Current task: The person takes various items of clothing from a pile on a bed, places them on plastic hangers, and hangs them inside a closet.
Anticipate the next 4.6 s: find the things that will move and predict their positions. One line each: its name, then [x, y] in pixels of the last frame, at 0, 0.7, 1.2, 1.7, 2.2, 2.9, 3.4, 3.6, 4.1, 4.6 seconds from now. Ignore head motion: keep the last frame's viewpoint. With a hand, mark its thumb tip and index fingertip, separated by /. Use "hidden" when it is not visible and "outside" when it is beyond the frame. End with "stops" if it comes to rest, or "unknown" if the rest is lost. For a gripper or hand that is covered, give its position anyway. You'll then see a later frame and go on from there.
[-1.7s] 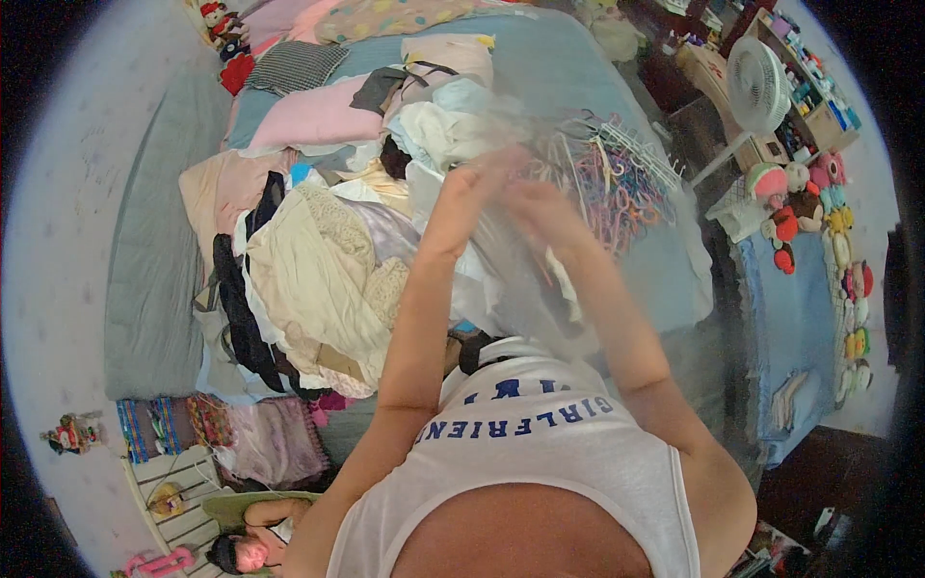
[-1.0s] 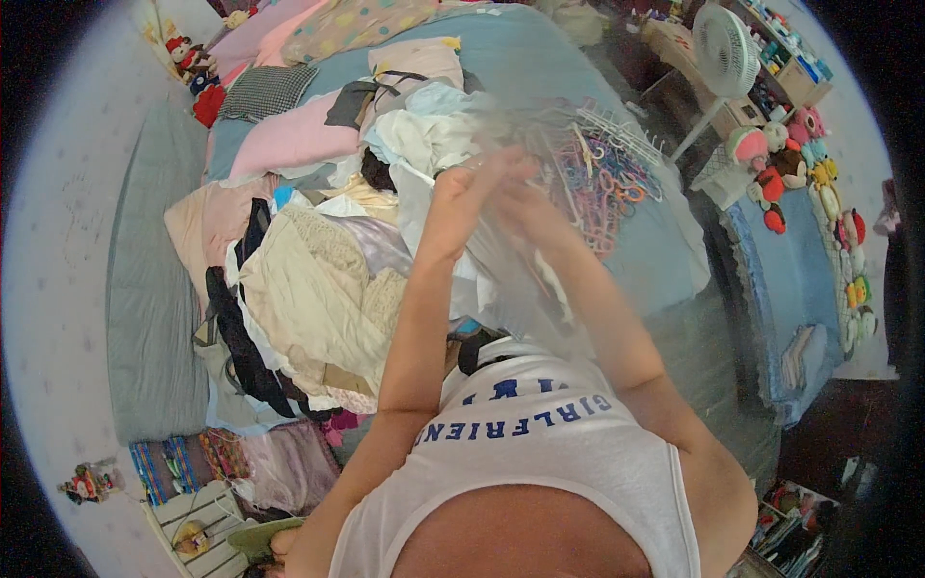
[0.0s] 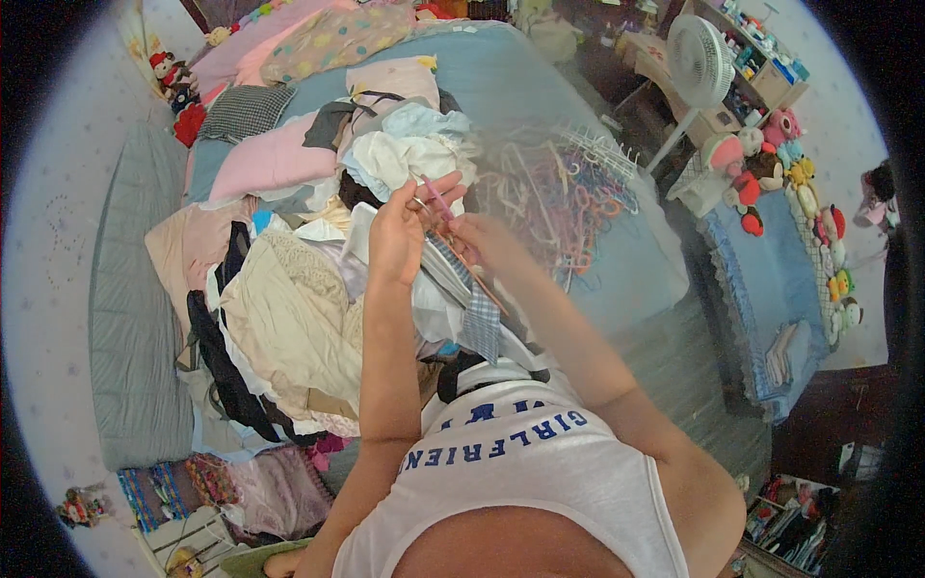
left hand: [408, 182]/[447, 177] [421, 190]/[455, 180] [444, 192]/[459, 182] [454, 192]/[466, 179] [444, 181]/[473, 177] [443, 184]/[460, 181] [461, 196]/[474, 193] [463, 195]/[477, 195] [462, 189]/[481, 194] [471, 198]/[484, 198]
right hand: [454, 223]/[444, 236] [450, 237]/[449, 246] [457, 228]/[455, 244] [453, 228]/[457, 242] [453, 228]/[448, 241] [442, 267]/[449, 243] [450, 252]/[460, 241] [447, 246]/[460, 243] [451, 233]/[453, 255] [450, 232]/[456, 254]

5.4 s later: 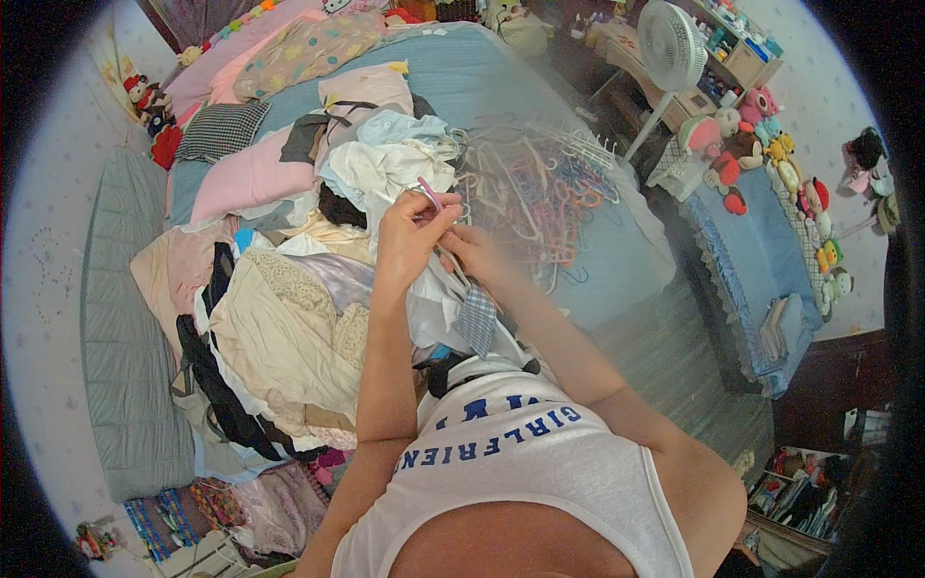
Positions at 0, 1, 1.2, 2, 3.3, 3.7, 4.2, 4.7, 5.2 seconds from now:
white shirts with plaid collar on a bunch of hangers: [452, 292] [451, 288] [448, 288] [450, 284] [448, 289] [445, 290] [434, 291] [458, 318] [604, 430]
left hand: [457, 211]/[457, 202] [440, 199]/[451, 201] [429, 198]/[442, 199] [445, 201]/[454, 197] [431, 195]/[449, 196] [443, 209]/[448, 194] [426, 207]/[443, 210] [475, 200]/[497, 211] [708, 377]/[707, 376]
right hand: [439, 233]/[435, 252] [455, 218]/[443, 232] [454, 220]/[443, 234] [450, 220]/[441, 238] [438, 235]/[436, 250] [439, 232]/[436, 248] [437, 236]/[442, 237] [486, 322]/[500, 293] [604, 427]/[617, 401]

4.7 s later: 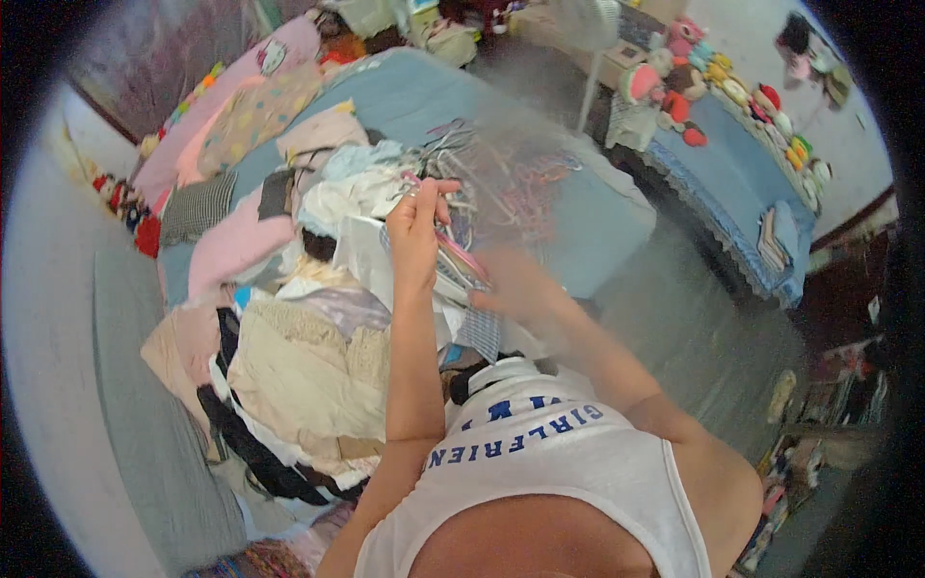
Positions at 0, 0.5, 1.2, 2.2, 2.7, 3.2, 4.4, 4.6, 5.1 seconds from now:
white shirts with plaid collar on a bunch of hangers: [448, 296] [570, 329] [740, 435] [743, 549] outside outside hidden hidden hidden
left hand: [430, 184]/[454, 190] [691, 264]/[694, 270] [833, 458]/[821, 467] unknown
right hand: [477, 295]/[483, 267] [617, 359]/[624, 333] [754, 451]/[749, 456] [759, 573]/[756, 574] unknown

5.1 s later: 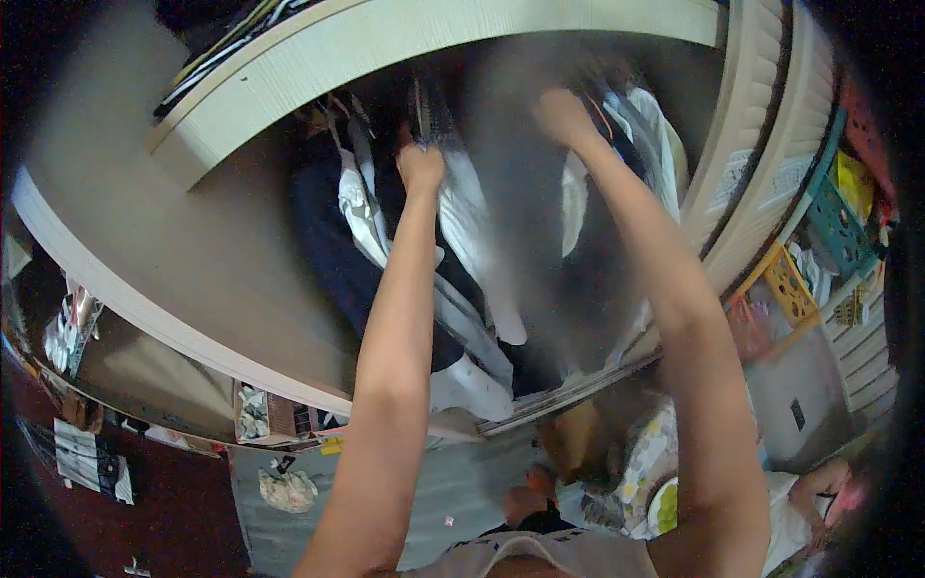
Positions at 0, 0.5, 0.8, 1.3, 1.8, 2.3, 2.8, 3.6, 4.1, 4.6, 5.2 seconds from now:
white shirts with plaid collar on a bunch of hangers: [474, 231] [505, 235] [505, 235] [505, 235] hidden hidden hidden hidden hidden hidden hidden
left hand: [438, 142]/[413, 124] [357, 218]/[305, 193] [379, 226]/[322, 202] [463, 352]/[442, 315] outside unknown
right hand: [524, 105]/[537, 113] [432, 197]/[416, 165] [523, 169]/[538, 125] [461, 331]/[464, 291] outside unknown

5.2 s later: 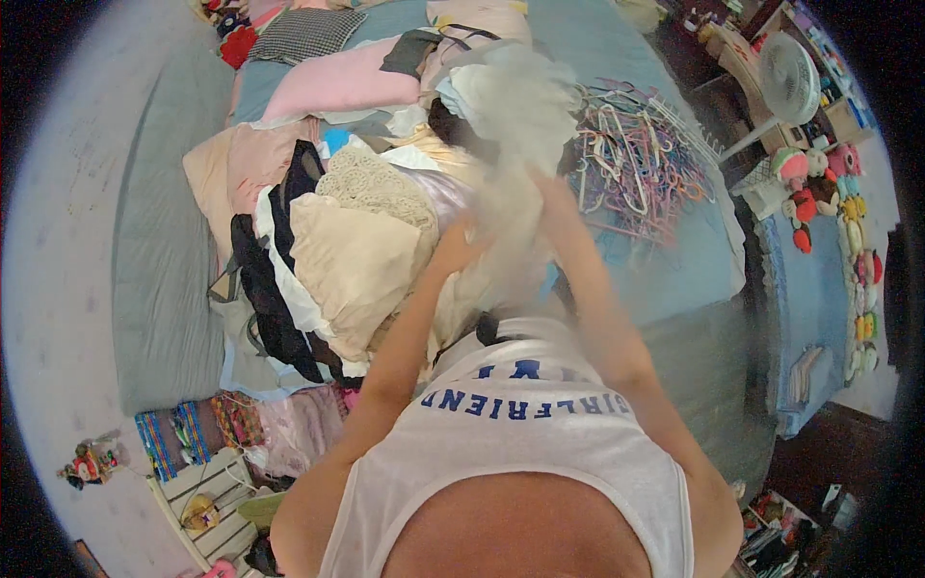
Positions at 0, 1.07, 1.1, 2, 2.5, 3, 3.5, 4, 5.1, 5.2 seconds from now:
cream garment: [499, 238] [562, 172] [557, 170] [602, 160] [590, 195] [623, 213] [614, 209] [623, 205] [625, 184] [626, 189]
left hand: [483, 235]/[474, 214] [515, 88]/[538, 78] [512, 92]/[535, 81] [453, 75]/[471, 72] [541, 73]/[577, 81] [596, 174]/[602, 149] [568, 138]/[578, 132] [581, 137]/[587, 131] [448, 87]/[448, 76] [434, 83]/[433, 75]
right hand: [530, 169]/[525, 162] [618, 140]/[629, 109] [607, 150]/[615, 119] [720, 163]/[706, 158] [566, 153]/[590, 113] [643, 138]/[634, 127] [675, 152]/[680, 127] [682, 142]/[672, 117] [782, 210]/[788, 200] [785, 224]/[795, 213]

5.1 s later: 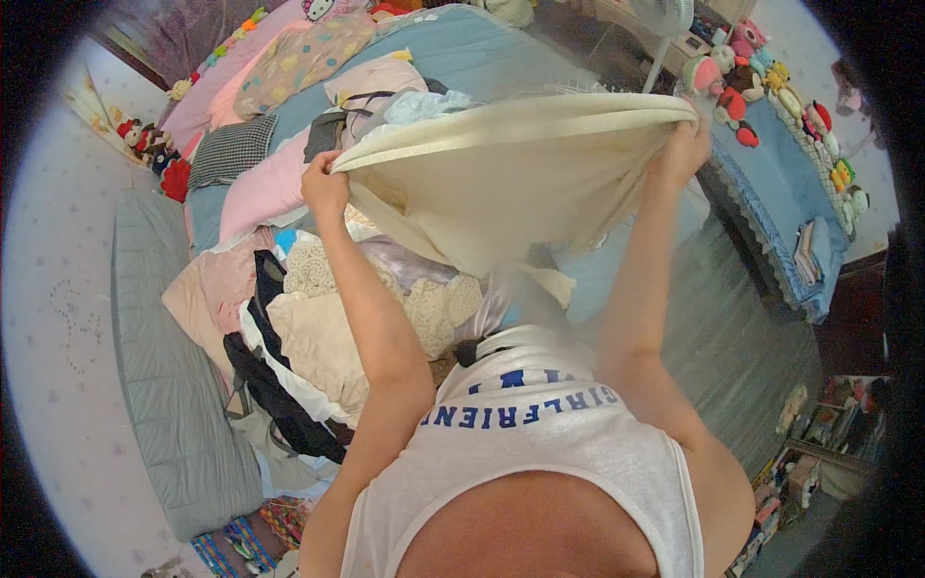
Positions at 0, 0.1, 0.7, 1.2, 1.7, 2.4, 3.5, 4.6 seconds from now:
cream garment: [506, 173] [509, 176] [506, 185] [498, 245] [515, 235] [497, 235] [502, 246] [493, 254]
white plastic hanger: hidden hidden hidden [579, 194] [579, 194] [547, 171] [596, 176] [510, 162]
left hand: [347, 161]/[343, 151] [334, 163]/[331, 156] [366, 162]/[373, 167] [486, 208]/[495, 215] [482, 215]/[481, 219] [468, 219]/[467, 224] [488, 220]/[489, 221] [501, 204]/[499, 199]
right hand: [684, 112]/[685, 99] [695, 123]/[699, 107] [640, 119]/[634, 116] [497, 208]/[496, 213] [555, 217]/[559, 214] [577, 184]/[579, 183] [614, 195]/[612, 199] [482, 185]/[496, 173]

